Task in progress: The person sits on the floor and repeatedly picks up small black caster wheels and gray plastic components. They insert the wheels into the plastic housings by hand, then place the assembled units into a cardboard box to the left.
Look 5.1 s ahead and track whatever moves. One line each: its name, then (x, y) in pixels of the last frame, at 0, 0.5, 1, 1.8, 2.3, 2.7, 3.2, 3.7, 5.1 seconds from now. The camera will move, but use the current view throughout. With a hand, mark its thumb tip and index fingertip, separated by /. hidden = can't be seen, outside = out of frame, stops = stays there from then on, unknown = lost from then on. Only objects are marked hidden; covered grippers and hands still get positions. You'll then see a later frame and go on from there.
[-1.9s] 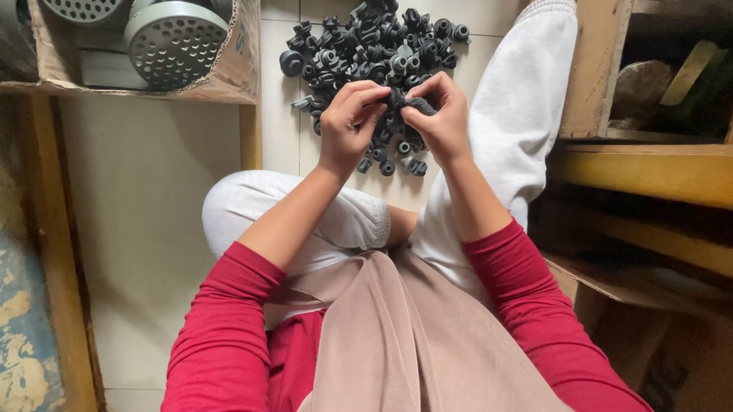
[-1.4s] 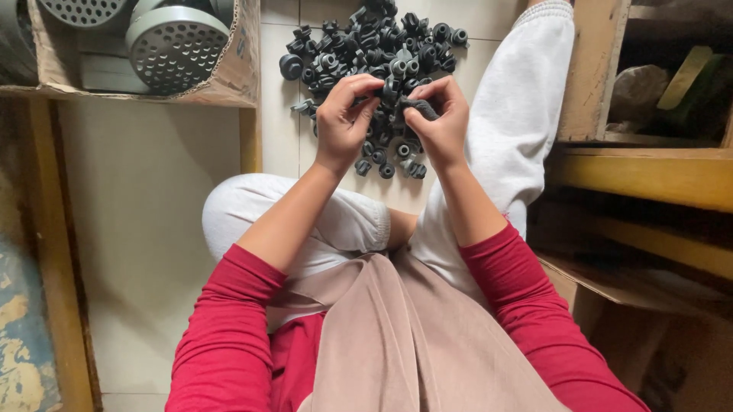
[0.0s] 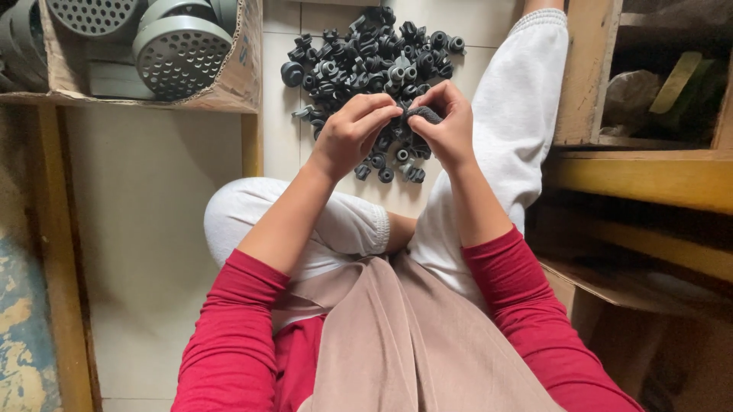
dark gray cloth: (425, 116) (427, 112) (427, 112) (428, 105) (426, 108) (410, 118) (408, 120) (419, 112) (408, 112)
small black plastic wheel part: (403, 111) (402, 106) (404, 110) (405, 111) (400, 111) (390, 103) (383, 102) (392, 101) (377, 94)
left hand: (389, 115)/(398, 111) (387, 109)/(396, 100) (390, 116)/(398, 110) (390, 117)/(399, 109) (387, 113)/(395, 103) (379, 103)/(381, 93) (375, 99)/(374, 88) (385, 106)/(384, 95) (365, 92)/(372, 85)
right hand: (410, 117)/(421, 102) (413, 113)/(426, 101) (412, 113)/(424, 99) (417, 104)/(430, 93) (409, 109)/(422, 95) (395, 118)/(406, 105) (390, 124)/(405, 106) (404, 110)/(418, 100) (395, 109)/(403, 98)

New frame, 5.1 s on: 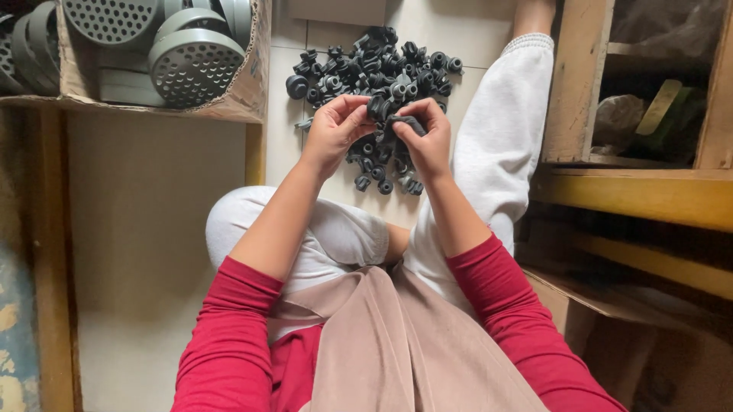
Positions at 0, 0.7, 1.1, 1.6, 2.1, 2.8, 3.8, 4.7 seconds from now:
dark gray cloth: (408, 126) (398, 119) (401, 136) (374, 142) (388, 126) (392, 135) (433, 126) (455, 128)
small black plastic wheel part: (378, 109) (385, 104) (392, 113) (359, 116) (376, 106) (381, 110) outside hidden
left hand: (367, 106)/(373, 100) (379, 117)/(381, 114) (379, 114)/(382, 115) (352, 108)/(355, 114) (374, 121)/(371, 87) (381, 124)/(371, 113) outside (399, 200)/(412, 188)
right hand: (396, 123)/(403, 113) (381, 115)/(392, 91) (419, 99)/(409, 94) (360, 134)/(350, 123) (385, 115)/(394, 98) (401, 106)/(393, 95) (455, 98)/(440, 98) (470, 117)/(466, 112)

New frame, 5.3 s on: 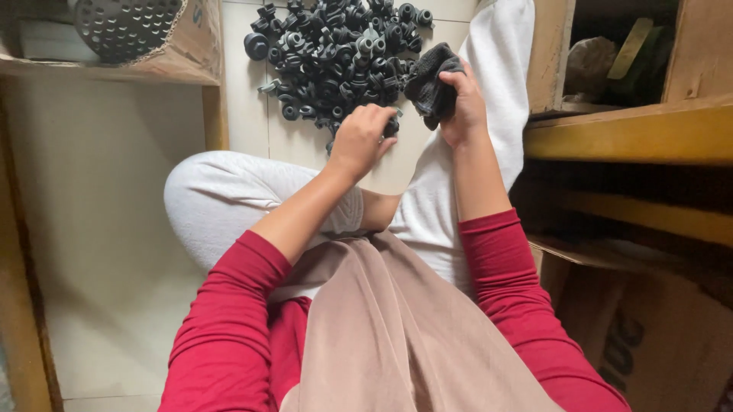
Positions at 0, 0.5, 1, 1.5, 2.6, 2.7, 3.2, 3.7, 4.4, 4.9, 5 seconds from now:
dark gray cloth: (432, 85) (393, 123) (400, 104) (376, 90) (385, 94) (386, 94) (386, 96) (391, 84) (385, 96) (375, 111) (384, 99)
small black plastic wheel part: (389, 125) (354, 105) (365, 89) (344, 92) (352, 84) (354, 85) (355, 88) (352, 79) (363, 88) (356, 86) (351, 82)
left hand: (391, 142)/(393, 114) (371, 97)/(345, 95) (359, 85)/(360, 88) (340, 95)/(335, 81) (344, 94)/(347, 81) (346, 95)/(351, 83) (346, 96)/(349, 85) (343, 91)/(344, 77) (351, 97)/(358, 86) (348, 92)/(349, 76) (342, 89)/(343, 73)
right hand: (443, 75)/(445, 55) (371, 117)/(371, 96) (383, 95)/(382, 78) (360, 91)/(360, 82) (372, 98)/(366, 86) (370, 94)/(366, 84) (371, 96)/(370, 91) (378, 84)/(379, 77) (377, 100)/(376, 93) (361, 116)/(359, 105) (370, 101)/(366, 89)

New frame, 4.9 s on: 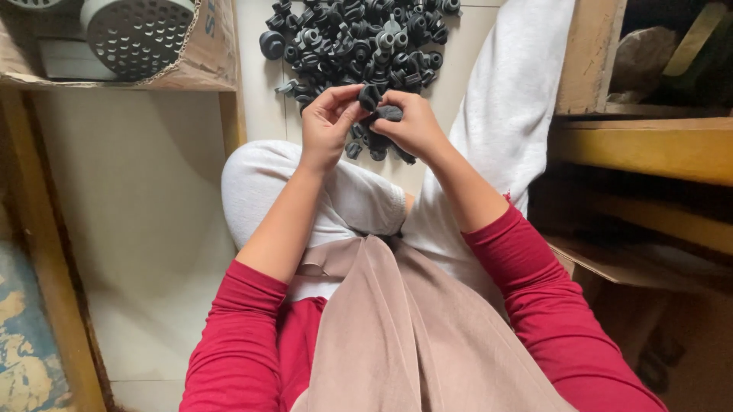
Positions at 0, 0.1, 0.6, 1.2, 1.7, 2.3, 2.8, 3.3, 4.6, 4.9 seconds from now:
dark gray cloth: (389, 118) (399, 106) (403, 98) (401, 102) (401, 97) (403, 103) (403, 100) (406, 93) (408, 94) (402, 100)
left hand: (361, 101)/(361, 83) (355, 99)/(355, 81) (358, 101)/(362, 87) (347, 93)/(355, 82) (357, 99)/(365, 90) (352, 97)/(354, 89) (353, 98)/(353, 89) (352, 96)/(353, 89) (368, 107)/(368, 95) (359, 102)/(358, 90)
right hand: (375, 124)/(373, 112) (384, 109)/(380, 95) (383, 97)/(385, 92) (386, 107)/(381, 99) (382, 97)/(383, 88) (381, 98)/(388, 96) (382, 98)/(391, 100) (393, 93)/(391, 83) (390, 95)/(389, 86) (381, 104)/(382, 97)

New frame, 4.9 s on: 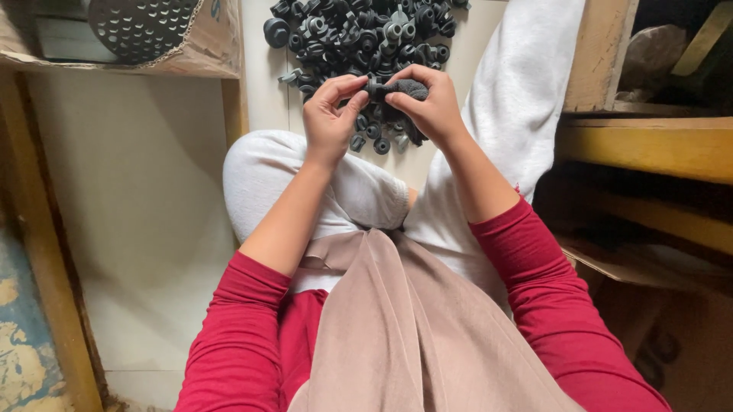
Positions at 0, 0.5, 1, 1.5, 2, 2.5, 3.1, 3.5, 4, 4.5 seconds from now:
dark gray cloth: (409, 93) (420, 86) (414, 88) (411, 91) (404, 111) (394, 122) (400, 97) (399, 104) (402, 98) (389, 125)
small black plastic wheel part: (376, 89) (370, 84) (374, 84) (382, 89) (377, 92) (369, 84) (363, 78) (381, 70) (404, 53) (368, 82)
left hand: (365, 93)/(364, 81) (359, 89)/(359, 73) (362, 91)/(361, 78) (371, 98)/(374, 87) (368, 95)/(368, 83) (364, 93)/(362, 81) (351, 85)/(350, 83) (358, 85)/(365, 71) (359, 88)/(350, 88) (371, 96)/(364, 68)
right hand: (388, 96)/(388, 89) (400, 85)/(403, 75) (396, 88)/(395, 76) (401, 93)/(386, 80) (395, 94)/(387, 87) (390, 100)/(384, 99) (379, 93)/(384, 59) (385, 83)/(383, 58) (403, 65)/(402, 41) (378, 94)/(371, 73)

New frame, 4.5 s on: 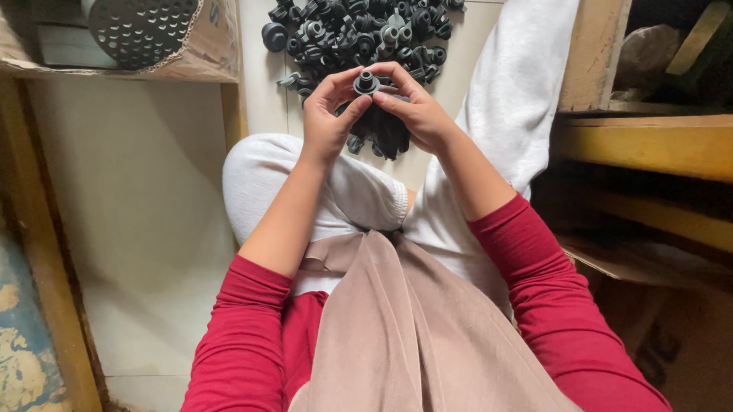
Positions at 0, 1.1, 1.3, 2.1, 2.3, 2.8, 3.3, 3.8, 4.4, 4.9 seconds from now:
dark gray cloth: (387, 126) (394, 95) (393, 99) (400, 92) (400, 95) (403, 88) (411, 85) (405, 101) (401, 102) (395, 101)
small black plastic wheel part: (365, 84) (360, 84) (360, 84) (367, 83) (368, 86) (373, 88) (380, 91) (376, 98) stops
left hand: (369, 98)/(362, 70) (369, 99)/(350, 73) (368, 99)/(350, 74) (369, 98)/(357, 67) (368, 99)/(359, 74) (372, 103)/(365, 74) (373, 102)/(373, 78) (370, 100)/(374, 85) (369, 97)/(377, 91) (367, 96)/(376, 91)
right hand: (376, 95)/(369, 75) (384, 91)/(377, 82) (380, 94)/(376, 80) (379, 89)/(389, 81) (378, 90)/(390, 84) (386, 82)/(404, 80) (392, 78)/(409, 73) (394, 102)/(380, 97) (392, 95)/(382, 98) (386, 94)/(379, 96)

